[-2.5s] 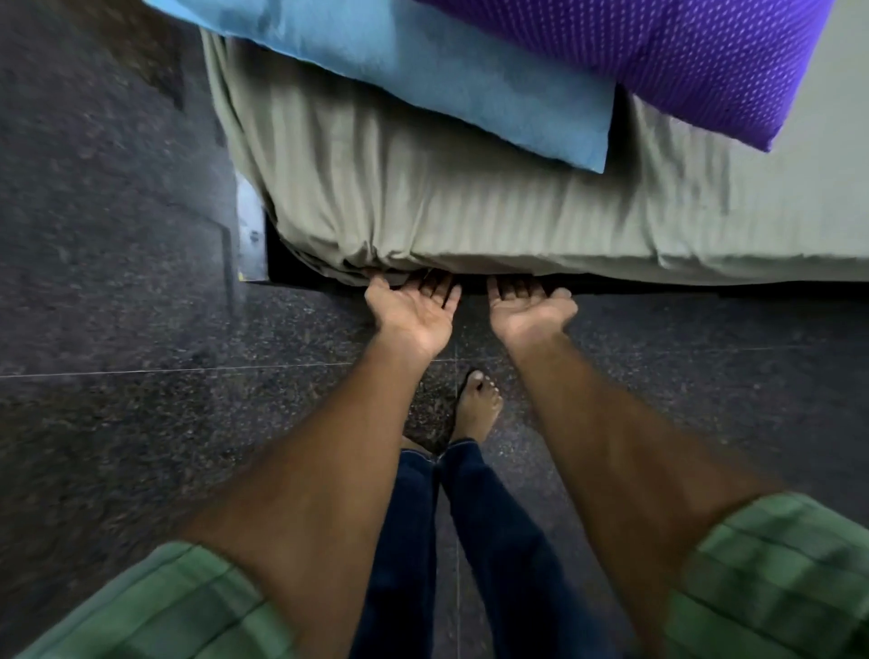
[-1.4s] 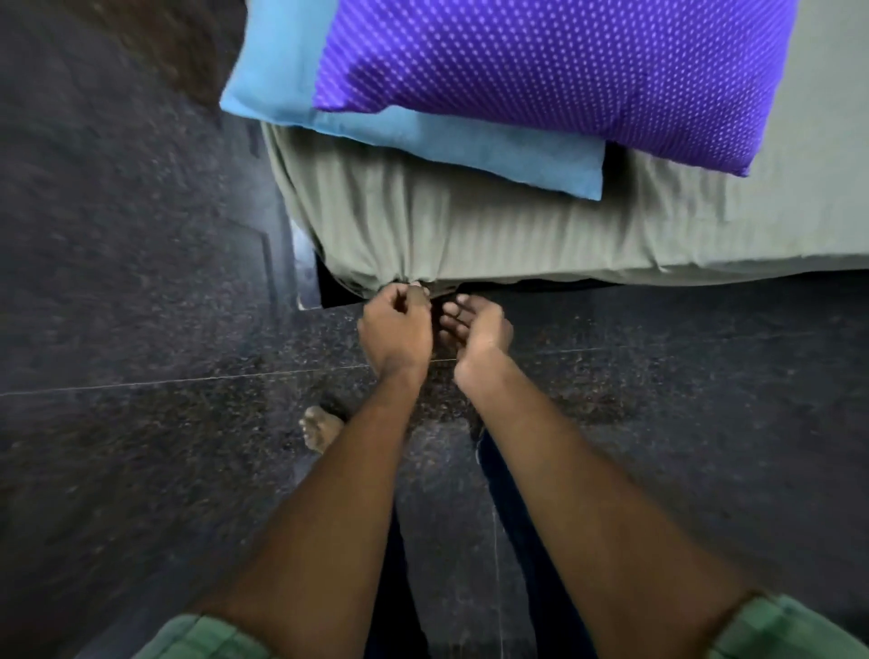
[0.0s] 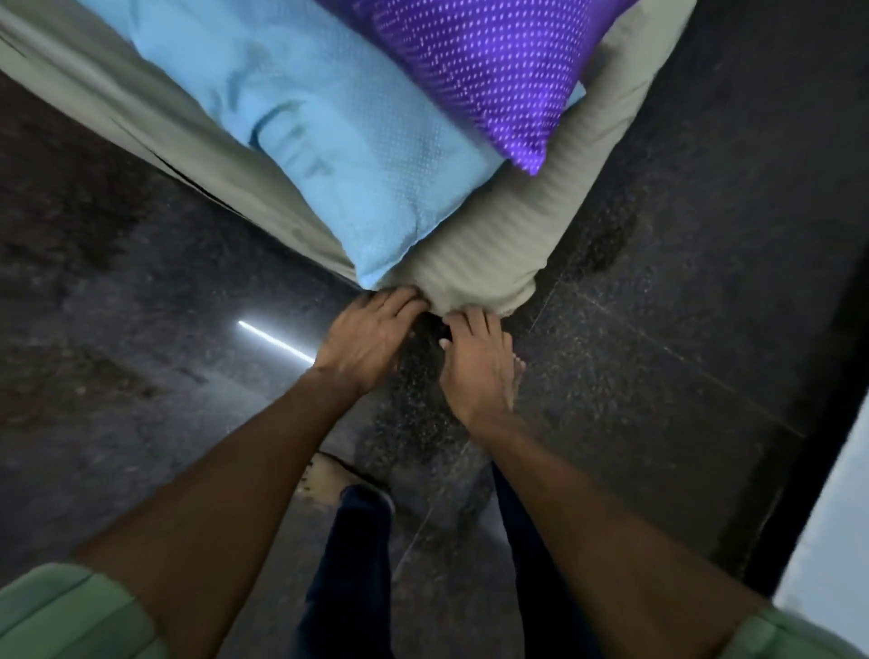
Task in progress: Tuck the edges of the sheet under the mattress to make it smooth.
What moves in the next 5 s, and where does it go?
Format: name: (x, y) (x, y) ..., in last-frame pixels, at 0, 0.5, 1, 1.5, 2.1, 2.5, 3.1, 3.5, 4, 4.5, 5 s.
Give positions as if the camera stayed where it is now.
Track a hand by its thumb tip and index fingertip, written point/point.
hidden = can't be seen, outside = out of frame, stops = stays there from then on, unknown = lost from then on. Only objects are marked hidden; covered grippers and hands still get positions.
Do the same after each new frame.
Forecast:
beige striped bed sheet: (509, 238) (493, 239) (490, 232) (222, 146) (175, 122) (168, 114) (180, 123) (198, 143) (195, 133) (184, 116) (165, 103)
left hand: (406, 335)/(419, 308) (389, 324)/(402, 276) (339, 333)/(364, 280) (224, 227)/(247, 174) (217, 246)/(222, 232) (226, 207)/(247, 180) (209, 210)/(247, 183) (199, 250)/(226, 208) (229, 226)/(249, 164) (208, 219)/(230, 183) (218, 238)/(231, 170)
right hand: (448, 346)/(449, 323) (393, 323)/(430, 286) (364, 363)/(388, 311) (283, 235)/(291, 175) (292, 242)/(291, 226) (263, 238)/(288, 214) (230, 280)/(269, 256) (255, 264)/(295, 226) (249, 251)/(293, 204) (256, 238)/(296, 213) (247, 259)/(291, 207)

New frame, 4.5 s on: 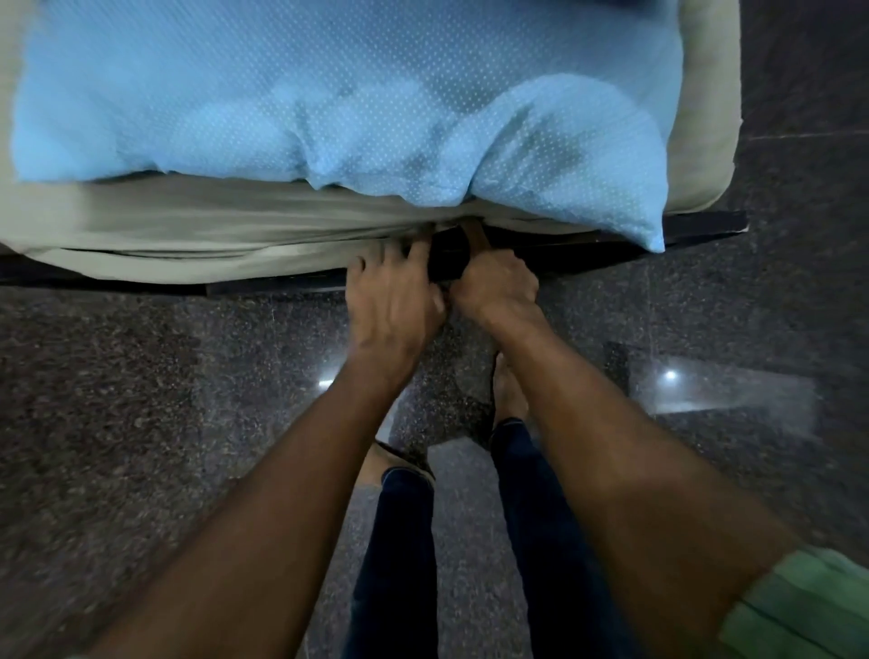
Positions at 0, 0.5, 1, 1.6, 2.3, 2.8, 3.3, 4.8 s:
beige striped bed sheet: (339, 217) (322, 217) (299, 213) (276, 213) (84, 220) (105, 214) (99, 213) outside
left hand: (425, 292)/(416, 248) (442, 303)/(409, 236) (427, 275)/(410, 224) (394, 316)/(370, 230) (229, 251)/(238, 234) (246, 275)/(243, 256) (253, 244)/(256, 253) (107, 289)/(115, 250)
right hand: (460, 282)/(469, 237) (467, 305)/(475, 232) (444, 283)/(465, 224) (440, 304)/(467, 232) (322, 255)/(314, 260) (306, 273)/(315, 250) (288, 247)/(308, 247) (168, 299)/(182, 265)

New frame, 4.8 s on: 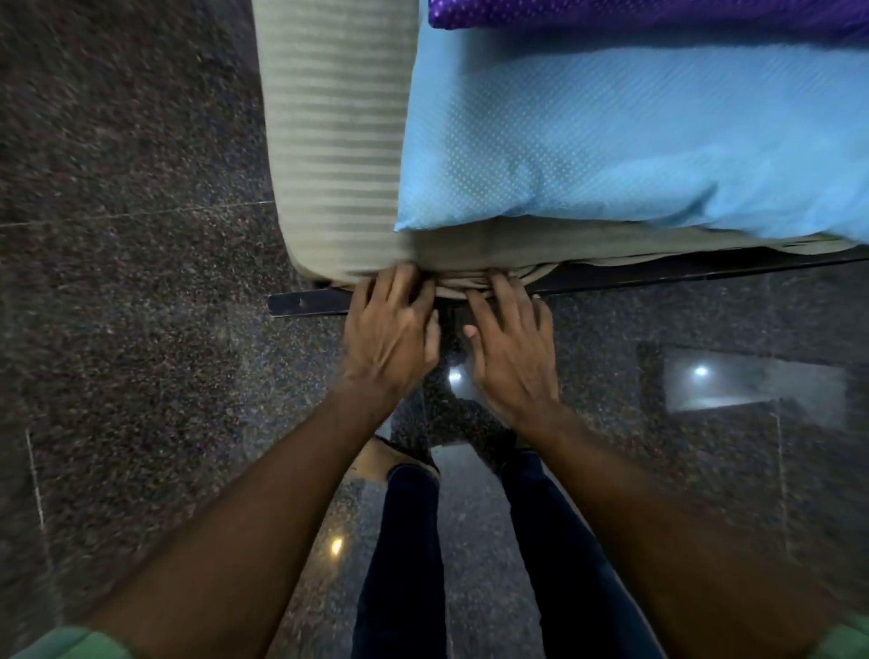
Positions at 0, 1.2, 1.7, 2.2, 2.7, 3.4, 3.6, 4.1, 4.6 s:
beige striped bed sheet: (346, 163) (316, 94) outside outside (317, 6) (363, 48) (371, 55) (372, 50) outside
left hand: (429, 320)/(422, 283) (310, 291)/(325, 271) (244, 163)/(286, 129) (266, 123)/(279, 131) (212, 70)/(223, 82) outside/(303, 53) outside/(312, 42) outside/(292, 52) outside
right hand: (473, 327)/(478, 294) (371, 286)/(377, 264) (311, 211)/(315, 208) (272, 178)/(295, 162) (247, 184)/(258, 174) (305, 186)/(306, 145) (314, 194)/(339, 162) (285, 175)/(315, 150) (285, 99)/(295, 89)

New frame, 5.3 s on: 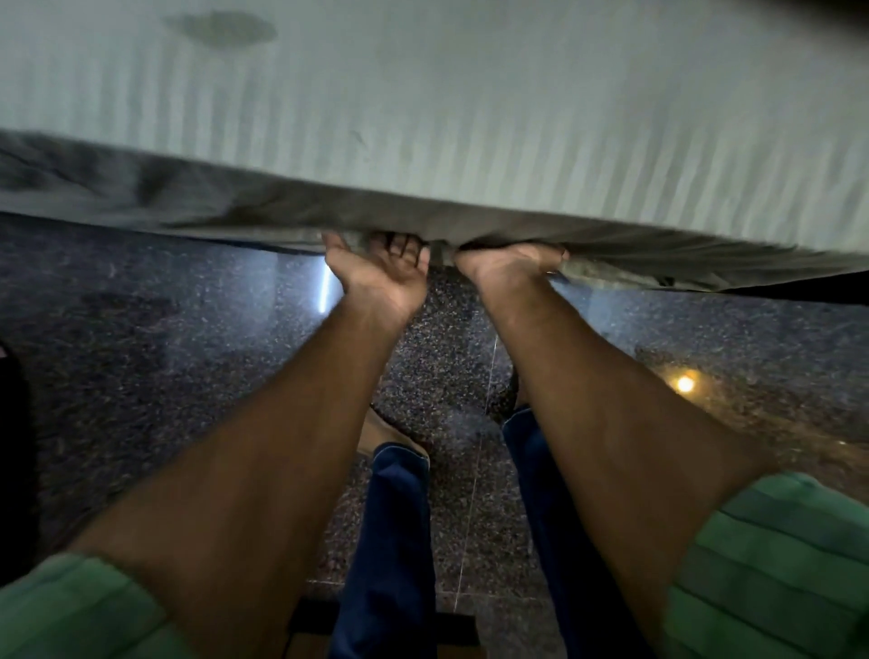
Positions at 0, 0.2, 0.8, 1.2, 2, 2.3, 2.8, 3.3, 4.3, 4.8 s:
beige striped bed sheet: (434, 116) (417, 108) outside outside (222, 55) (276, 56) (257, 77) (206, 48) outside (14, 19)
left hand: (331, 220)/(397, 213) (326, 206)/(392, 194) (262, 194)/(253, 187) (165, 162)/(163, 149) (238, 207)/(222, 211) (237, 221)/(233, 225) (172, 196)/(241, 204) (183, 206)/(228, 210) outside outside/(0, 186)
right hand: (578, 236)/(513, 212) (564, 232)/(505, 200) (308, 245)/(303, 211) (289, 170)/(295, 175) (344, 221)/(341, 217) (364, 229)/(357, 224) (402, 227)/(367, 193) (359, 236)/(335, 218) outside (172, 195)/(150, 180)

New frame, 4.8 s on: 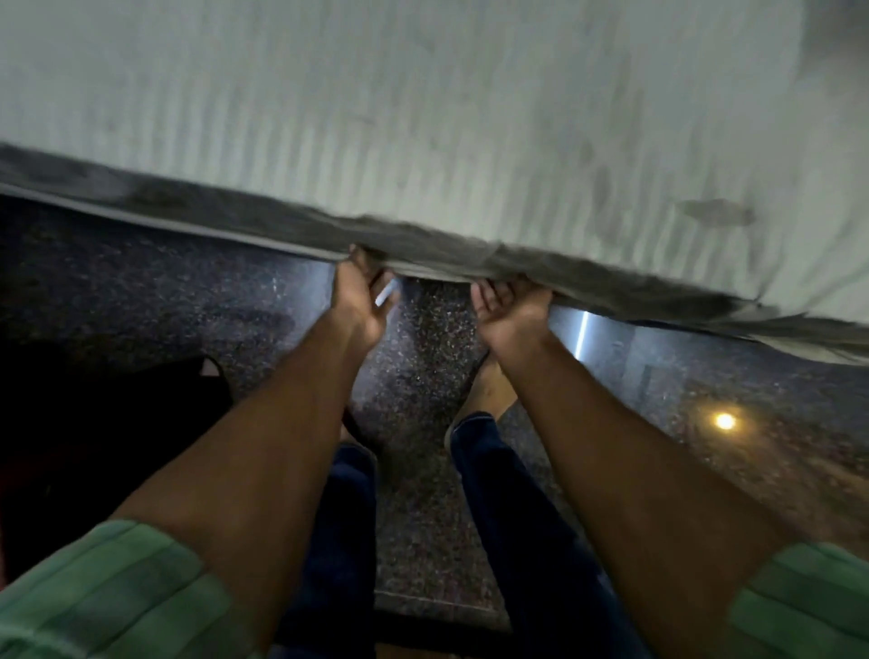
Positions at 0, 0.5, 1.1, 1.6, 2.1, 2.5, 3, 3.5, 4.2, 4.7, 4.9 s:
beige striped bed sheet: (448, 129) (433, 130) (414, 82) outside outside (210, 70) (225, 88) outside outside (22, 7) (43, 30)
left hand: (360, 248)/(387, 258) (313, 215)/(383, 215) (357, 248)/(367, 269) (106, 189)/(68, 126) (88, 224)/(101, 221) (81, 185)/(175, 200) (111, 176)/(164, 161) (68, 216)/(73, 234) outside outside outside
right hand: (520, 271)/(502, 258) (570, 276)/(524, 248) (475, 275)/(436, 272) (238, 204)/(237, 164) (262, 303)/(259, 314) (324, 227)/(306, 209) (359, 222)/(323, 193) (176, 239)/(172, 259) outside (148, 192)/(140, 181) (162, 190)/(148, 178)

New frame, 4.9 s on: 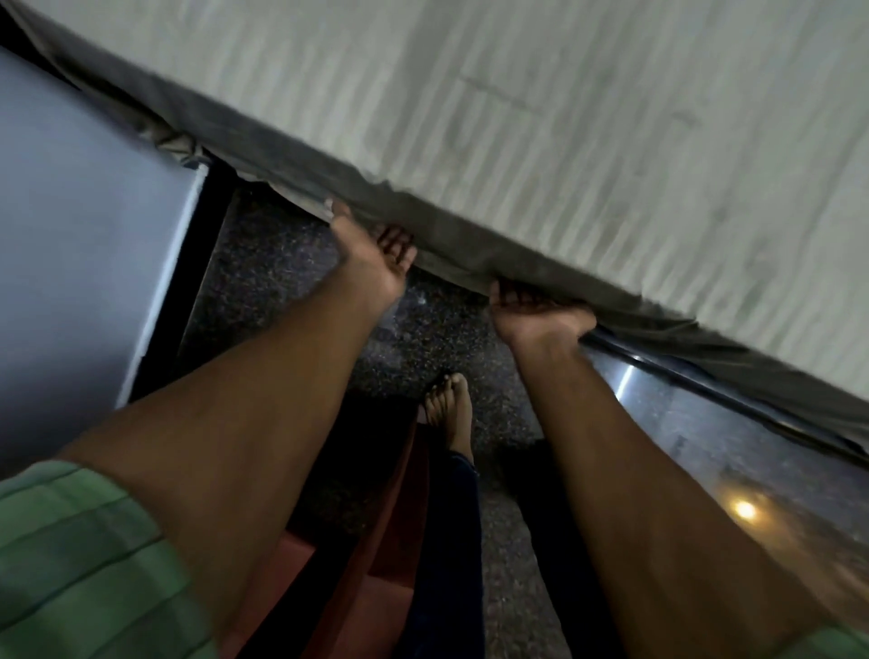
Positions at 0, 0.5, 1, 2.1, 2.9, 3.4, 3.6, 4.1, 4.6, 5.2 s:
beige striped bed sheet: (557, 136) (558, 123) (522, 65) (434, 36) outside outside outside outside outside outside
left hand: (333, 194)/(398, 207) (349, 181)/(395, 175) (326, 177)/(380, 171) (210, 124)/(267, 114) (128, 110)/(125, 68) (91, 83)/(99, 101) outside outside outside outside
right hand: (580, 295)/(535, 267) (602, 298)/(549, 260) (574, 280)/(522, 237) (408, 201)/(373, 161) (141, 161)/(141, 105) (147, 163)/(151, 97) (92, 72)/(63, 24) outside outside (431, 40)/outside

